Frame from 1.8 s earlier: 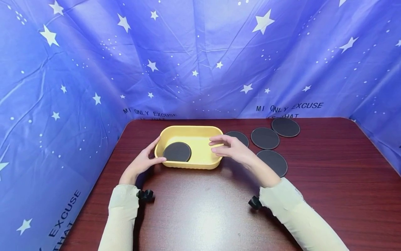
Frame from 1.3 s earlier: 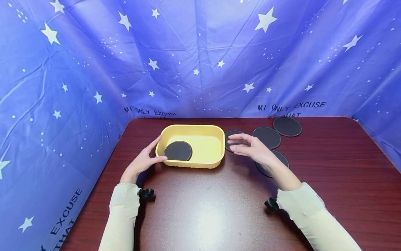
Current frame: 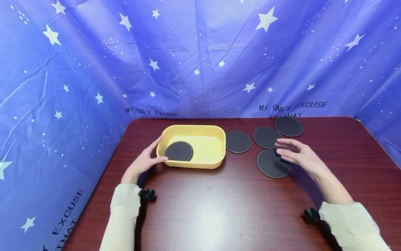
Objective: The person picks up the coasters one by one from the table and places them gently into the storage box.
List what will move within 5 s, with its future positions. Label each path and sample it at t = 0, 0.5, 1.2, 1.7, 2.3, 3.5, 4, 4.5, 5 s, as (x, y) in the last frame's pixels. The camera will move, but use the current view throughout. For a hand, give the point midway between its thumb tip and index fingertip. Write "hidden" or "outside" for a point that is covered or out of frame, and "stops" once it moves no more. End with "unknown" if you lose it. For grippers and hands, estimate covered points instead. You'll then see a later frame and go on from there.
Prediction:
round black coaster: (273, 164) (273, 164) (273, 164) (273, 164) (274, 164) (276, 162) (273, 156) (267, 147) (259, 141)
right hand: (283, 147) (287, 151) (288, 160) (285, 164) (283, 166) (291, 158) (292, 151) (287, 144) (279, 137)

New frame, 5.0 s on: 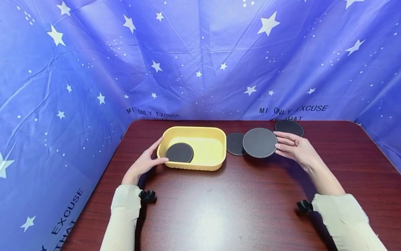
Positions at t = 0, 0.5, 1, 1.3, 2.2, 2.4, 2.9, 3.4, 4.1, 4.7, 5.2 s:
round black coaster: (260, 143) (250, 138) (240, 136) (233, 136) (218, 138) (214, 139) (206, 139) (202, 141) (199, 144) (191, 150) (181, 152)
right hand: (279, 140) (269, 135) (257, 133) (251, 133) (235, 134) (231, 134) (223, 135) (218, 135) (212, 137) (202, 143) (196, 146)

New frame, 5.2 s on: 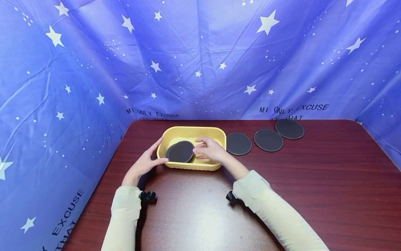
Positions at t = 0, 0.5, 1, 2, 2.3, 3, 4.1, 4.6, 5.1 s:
right hand: (196, 146) (195, 148) (195, 148) (204, 144) (212, 143) (239, 139) (298, 116) (305, 120) (302, 126)

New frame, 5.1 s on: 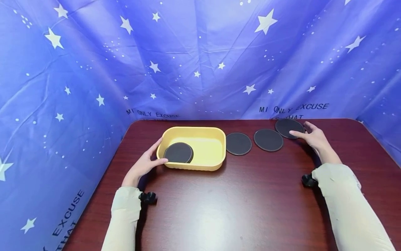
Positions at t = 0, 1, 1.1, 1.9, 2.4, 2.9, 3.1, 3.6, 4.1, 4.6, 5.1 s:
round black coaster: (289, 128) (289, 127) (291, 127) (292, 129) (293, 129) (286, 129) (283, 130) (273, 130) (258, 133) (249, 132) (240, 132)
right hand: (303, 125) (298, 128) (301, 128) (306, 129) (311, 128) (307, 128) (304, 128) (293, 129) (278, 130) (268, 128) (258, 128)

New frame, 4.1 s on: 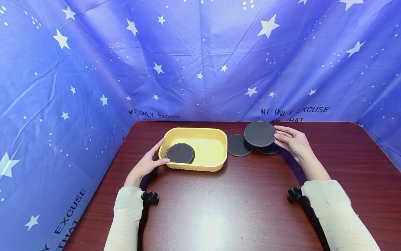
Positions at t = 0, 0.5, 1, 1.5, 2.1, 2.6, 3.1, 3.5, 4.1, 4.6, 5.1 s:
round black coaster: (260, 134) (251, 133) (242, 133) (232, 134) (219, 136) (207, 140) (198, 144) (192, 149) (184, 152) (180, 153) (179, 153)
right hand: (279, 131) (269, 130) (260, 129) (249, 129) (236, 131) (223, 133) (212, 138) (205, 143) (201, 146) (196, 150) (196, 152)

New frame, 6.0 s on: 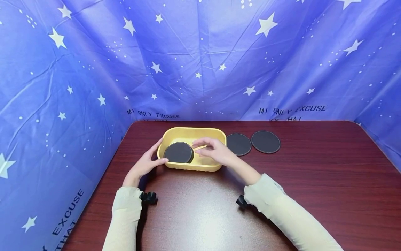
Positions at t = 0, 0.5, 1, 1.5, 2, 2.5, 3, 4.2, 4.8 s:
right hand: (198, 148) (210, 148) (227, 144) (245, 138) (262, 132) (274, 129) (275, 137) (275, 141) (284, 141)

